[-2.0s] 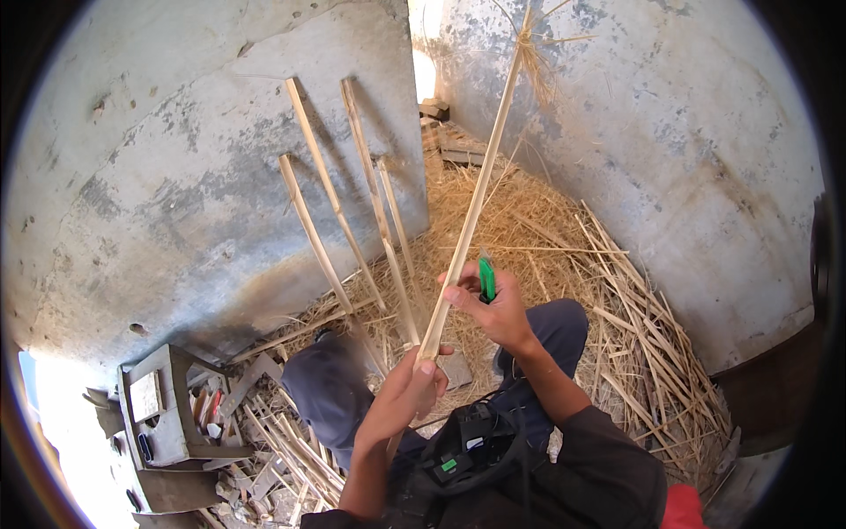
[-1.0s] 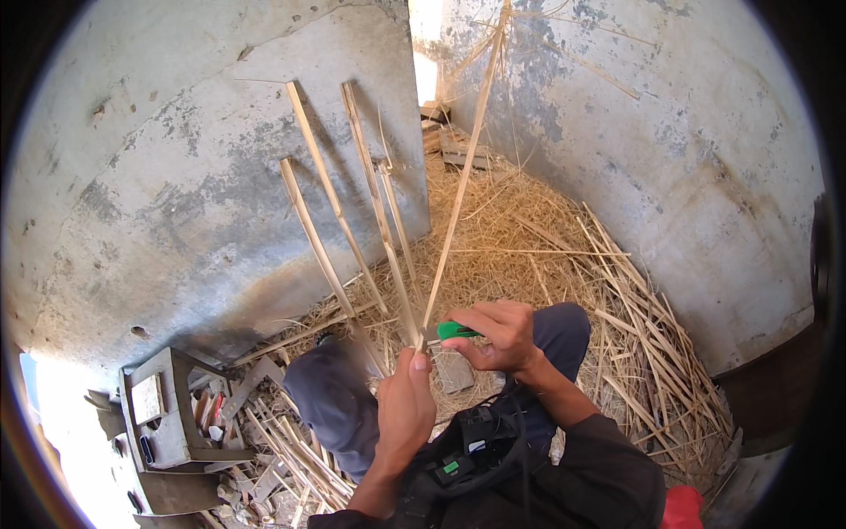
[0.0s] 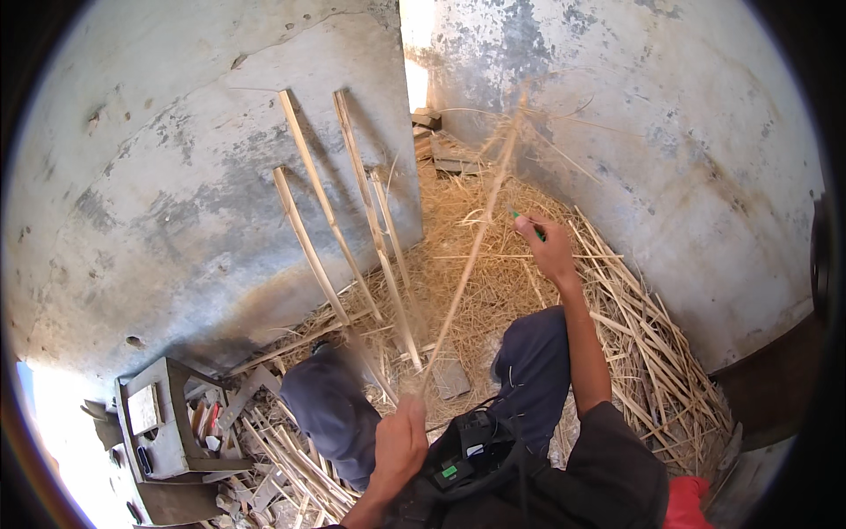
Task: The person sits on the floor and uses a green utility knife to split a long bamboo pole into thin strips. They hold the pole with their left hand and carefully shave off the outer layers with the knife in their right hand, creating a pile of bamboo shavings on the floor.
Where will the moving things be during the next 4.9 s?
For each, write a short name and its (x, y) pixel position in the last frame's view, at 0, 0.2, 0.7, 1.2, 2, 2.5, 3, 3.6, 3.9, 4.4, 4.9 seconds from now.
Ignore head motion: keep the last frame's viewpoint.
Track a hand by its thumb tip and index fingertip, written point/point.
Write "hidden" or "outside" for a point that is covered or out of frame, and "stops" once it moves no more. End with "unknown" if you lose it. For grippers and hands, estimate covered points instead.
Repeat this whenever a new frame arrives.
long bamboo strip: (476, 249) (461, 237) (483, 235) (462, 226) (464, 241) (470, 264) (470, 268) (451, 244) (465, 249) (449, 232) (442, 204)
green utility knife: (530, 225) (526, 251) (502, 267) (485, 290) (496, 258) (517, 211) (519, 210) (474, 289) (495, 264) (465, 320) (432, 357)
left hand: (421, 405)/(420, 410) (412, 395)/(412, 403) (419, 388)/(411, 374) (415, 370)/(414, 381) (419, 394)/(417, 399) (423, 407)/(420, 415) (418, 404)/(414, 413) (411, 378)/(418, 384) (424, 390)/(426, 387) (412, 381)/(416, 388) (438, 374)/(418, 364)
right hand: (518, 221)/(517, 226) (507, 248)/(498, 246) (466, 270)/(457, 258) (462, 305)/(465, 273) (474, 270)/(481, 249) (499, 211)/(504, 204) (514, 199)/(495, 208) (442, 297)/(433, 289) (459, 271)/(451, 265) (454, 325)/(453, 308) (422, 369)/(429, 346)

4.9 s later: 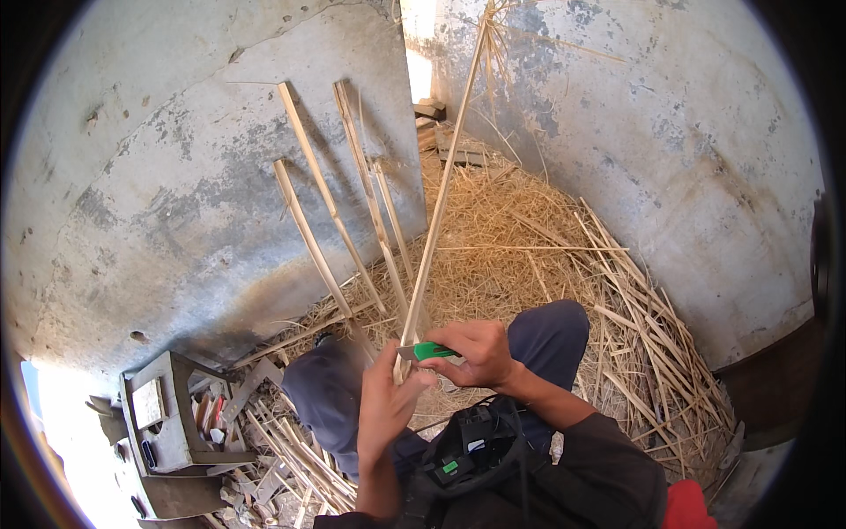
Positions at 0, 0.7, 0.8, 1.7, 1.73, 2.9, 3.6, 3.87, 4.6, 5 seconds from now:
long bamboo strip: (443, 194) (441, 195) (441, 194) (446, 205) (446, 205) (442, 232) (435, 241) (447, 252) stops
green utility knife: (432, 350) (435, 345) (436, 345) (441, 341) (441, 341) (463, 287) (473, 238) (505, 187) (520, 202) (502, 220)
left hand: (437, 369)/(418, 358) (433, 355)/(423, 352) (433, 357)/(422, 352) (416, 360)/(416, 363) (415, 360)/(415, 363) (411, 378)/(411, 384) (403, 389)/(405, 403) (406, 405)/(407, 414) (400, 400)/(397, 410) (398, 401)/(387, 407)
right hand: (422, 363)/(429, 340) (425, 356)/(435, 333) (425, 355)/(436, 331) (427, 351)/(441, 328) (427, 351)/(441, 328) (446, 294)/(458, 277) (458, 234)/(464, 226) (490, 184)/(496, 183) (500, 196)/(498, 192) (479, 212)/(474, 206)

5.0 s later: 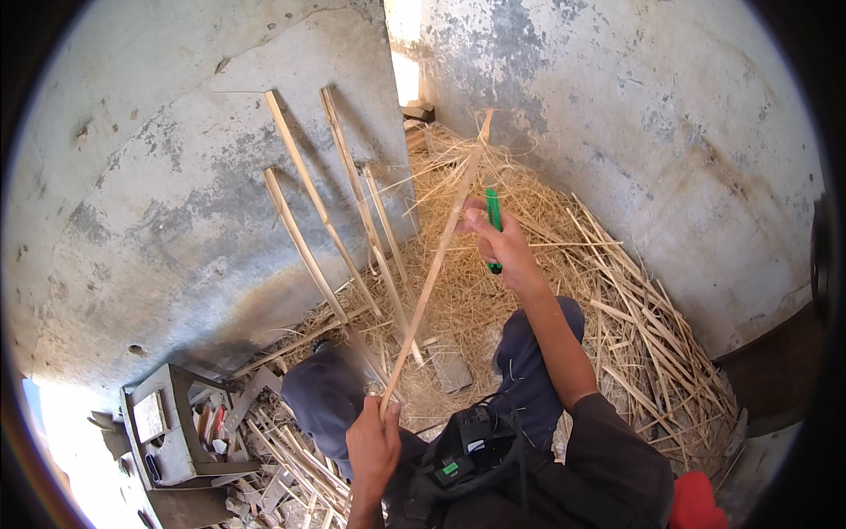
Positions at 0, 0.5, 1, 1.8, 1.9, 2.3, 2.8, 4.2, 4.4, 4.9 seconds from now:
long bamboo strip: (438, 259) (447, 252) (420, 244) (450, 265) (454, 265) (455, 265) (443, 259) (449, 191) (438, 187) (441, 187)
green utility knife: (493, 220) (490, 232) (474, 255) (494, 231) (497, 225) (503, 217) (462, 284) (438, 345) stops
left hand: (397, 405)/(386, 411) (404, 397)/(387, 378) (398, 383)/(399, 385) (409, 399)/(410, 411) (414, 403)/(415, 407) (411, 402)/(413, 415) (405, 373)/(423, 390) (427, 367)/(416, 357) (425, 362)/(416, 356) (420, 362)/(411, 359)
right hand: (470, 213)/(465, 207) (458, 232)/(448, 226) (470, 263)/(462, 255) (476, 233)/(484, 220) (479, 227)/(488, 218) (491, 215)/(489, 220) (441, 286)/(444, 269) (427, 359)/(431, 333) stops

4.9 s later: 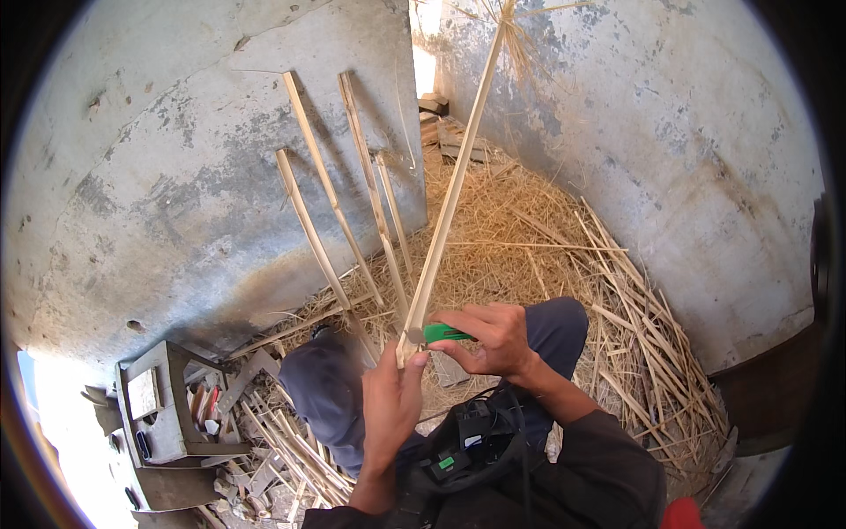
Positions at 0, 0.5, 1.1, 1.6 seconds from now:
long bamboo strip: (456, 179) (455, 186) (456, 214) (470, 252)
green utility knife: (443, 333) (445, 327) (462, 300) (515, 212)
left hand: (424, 352)/(415, 349) (417, 356)/(410, 363) (416, 377)/(410, 379) (416, 404)/(410, 406)
right hand: (432, 346)/(438, 318) (433, 339)/(440, 315) (447, 305)/(455, 284) (500, 208)/(503, 204)

